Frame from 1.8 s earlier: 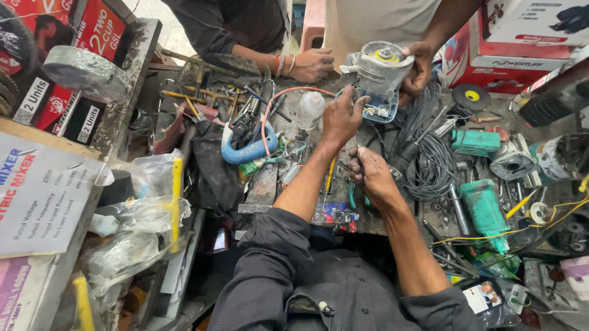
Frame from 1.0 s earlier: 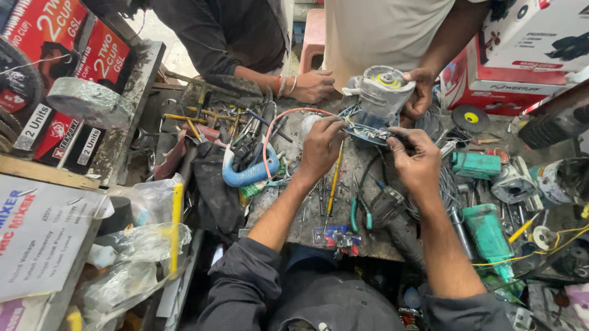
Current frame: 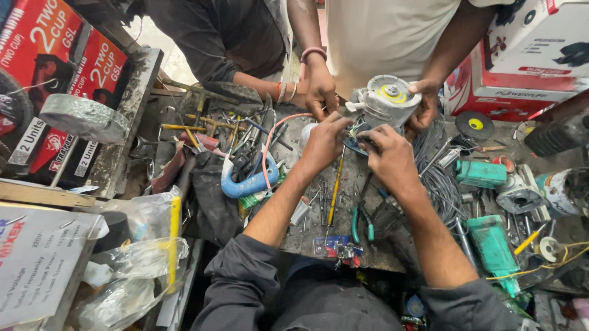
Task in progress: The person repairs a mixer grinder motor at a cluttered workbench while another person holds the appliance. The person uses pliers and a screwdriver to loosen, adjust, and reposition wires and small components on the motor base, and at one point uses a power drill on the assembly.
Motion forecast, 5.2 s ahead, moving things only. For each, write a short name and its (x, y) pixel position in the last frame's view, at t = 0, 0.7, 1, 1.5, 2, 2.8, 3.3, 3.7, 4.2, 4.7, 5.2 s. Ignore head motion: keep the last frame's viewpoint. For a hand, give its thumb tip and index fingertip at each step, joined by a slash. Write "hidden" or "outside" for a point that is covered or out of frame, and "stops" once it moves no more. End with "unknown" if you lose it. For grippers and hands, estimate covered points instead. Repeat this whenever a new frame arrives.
left hand: (343, 138)/(350, 127) (339, 158)/(347, 137) (343, 152)/(348, 138) (349, 154)/(353, 141) (344, 154)/(346, 150) (362, 147)/(362, 134) (352, 144)/(360, 133) (343, 160)/(357, 147) (343, 170)/(358, 154) (342, 176)/(357, 157) (349, 160)/(366, 143)
right hand: (362, 145)/(358, 134) (361, 149)/(359, 142) (359, 147)/(359, 140) (359, 146)/(363, 139) (394, 154)/(389, 144) (396, 161)/(394, 160) (408, 150)/(406, 141) (367, 177)/(359, 176) (363, 191)/(354, 196) (363, 196)/(355, 200) (394, 165)/(383, 175)

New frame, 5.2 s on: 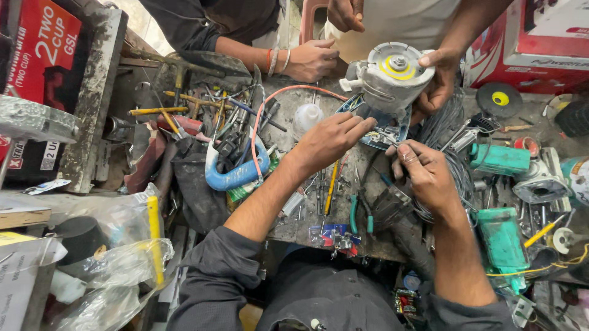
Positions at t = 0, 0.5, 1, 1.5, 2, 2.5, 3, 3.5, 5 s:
teal-handled pliers: (360, 203) (360, 203) (360, 203) (360, 203) (353, 207) (399, 193) (412, 192) (411, 168) (399, 189)
short piece of wire: hidden hidden hidden (371, 157) (361, 142) (378, 153) stops
left hand: (351, 140)/(371, 121) (364, 140)/(371, 122) (370, 152)/(382, 135) (357, 161)/(362, 153) (355, 155)/(355, 139) (366, 157)/(369, 149) (374, 158)/(374, 149) (372, 156)/(375, 147) (361, 151)/(370, 144)
right hand: (401, 148)/(388, 157) (404, 146)/(391, 155) (395, 158)/(390, 164) (425, 186)/(419, 186) (353, 195)/(361, 183) (396, 194)/(393, 176) (421, 185)/(403, 161) (390, 150)/(405, 147) (387, 195)/(383, 160)

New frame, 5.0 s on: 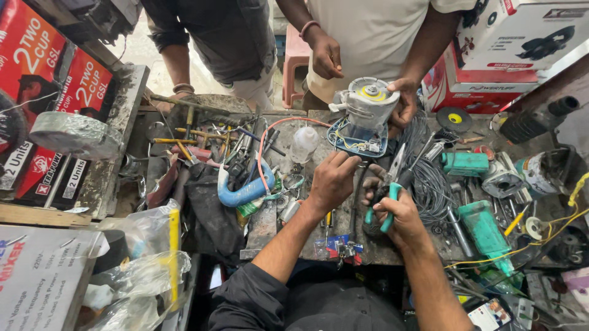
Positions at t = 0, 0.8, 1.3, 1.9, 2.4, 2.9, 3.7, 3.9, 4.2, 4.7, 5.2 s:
teal-handled pliers: (388, 191) (376, 192) (392, 202) (371, 191) (367, 184) (368, 181) (368, 174) (369, 172) (395, 175) (379, 175) (373, 181)
left hand: (351, 168)/(358, 160) (358, 176)/(362, 168) (354, 167)/(355, 160) (361, 177)/(362, 170) (356, 180)/(360, 174) (363, 178)/(361, 172) (366, 179)/(351, 169) (367, 180)/(353, 171) (361, 163)/(340, 168) (363, 169)/(362, 164) (359, 168)/(362, 163)
right hand: (379, 207)/(371, 178) (364, 210)/(356, 200) (391, 194)/(379, 198) (363, 211)/(356, 206) (360, 203)/(359, 195) (365, 200)/(363, 195) (368, 201)/(362, 187) (369, 201)/(365, 188) (379, 189)/(383, 175) (368, 194)/(363, 182) (362, 204)/(357, 186)

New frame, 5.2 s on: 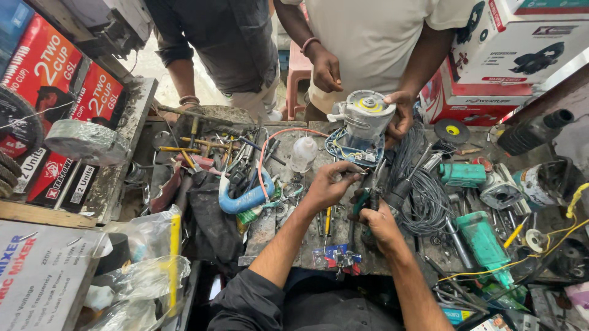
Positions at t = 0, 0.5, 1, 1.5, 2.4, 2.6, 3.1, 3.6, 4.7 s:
teal-handled pliers: (372, 191) (372, 192) (358, 189) (359, 188) (370, 179) (371, 180) (370, 174) (397, 178) hidden
left hand: (358, 177)/(361, 173) (355, 174)/(354, 171) (352, 175)/(349, 176) (354, 182)/(349, 179) (371, 195)/(355, 179) (371, 189)/(356, 175) (370, 182)/(351, 175) (366, 173)/(343, 173) (364, 173)/(361, 168)
right hand: (362, 214)/(357, 196) (363, 215)/(356, 200) (352, 212)/(348, 199) (353, 209)/(350, 200) (366, 204)/(359, 198) (375, 205)/(365, 194) (370, 205)/(360, 187) (379, 191)/(385, 174) (406, 194)/(427, 170)

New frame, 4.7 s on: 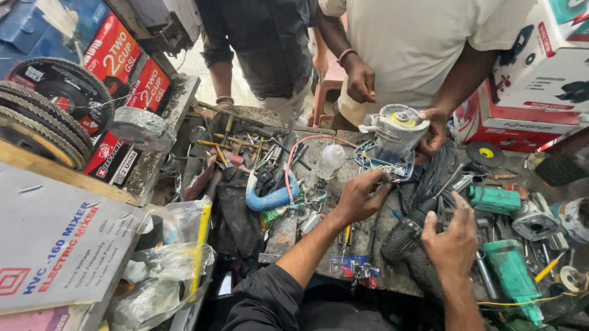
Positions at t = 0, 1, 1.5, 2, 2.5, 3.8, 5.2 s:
short piece of wire: (392, 182) (393, 191) (392, 191) (392, 189) (394, 194) (393, 200) (396, 191)
left hand: (389, 187)/(387, 182) (384, 194)/(385, 188) (382, 195)/(384, 188) (386, 195)/(386, 187) (387, 197)/(387, 193) (383, 202)/(387, 198) (386, 195)/(388, 188)
right hand: (431, 213)/(456, 192) (398, 198)/(389, 204) (388, 199)/(380, 200) (396, 200)/(398, 197) (404, 204)/(405, 200) (397, 201)/(396, 213) (405, 198)/(396, 201)

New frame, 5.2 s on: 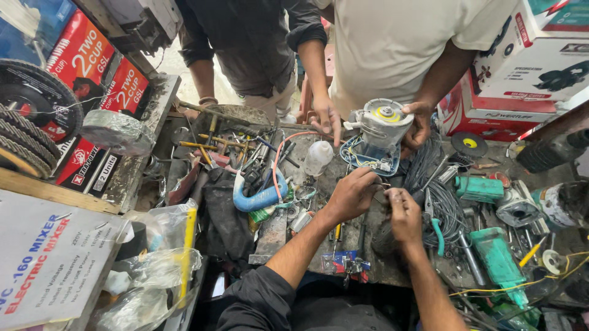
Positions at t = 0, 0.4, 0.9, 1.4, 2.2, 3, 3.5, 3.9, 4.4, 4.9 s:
grey and blue motor appliance: (379, 135) (379, 135) (380, 135) (380, 135) (391, 142) (386, 146) stops
left hand: (375, 189)/(376, 182) (377, 190)/(378, 184) (359, 172)/(362, 168) (358, 149)/(356, 146) (364, 157)/(366, 150) (366, 180)/(367, 174) (368, 190)/(367, 184) stops
right hand: (394, 191)/(385, 195) (389, 189)/(389, 191) (392, 176)/(392, 184) (375, 178)/(380, 160) (389, 193)/(390, 173) (386, 195)/(387, 175) (383, 197)/(386, 177) stops

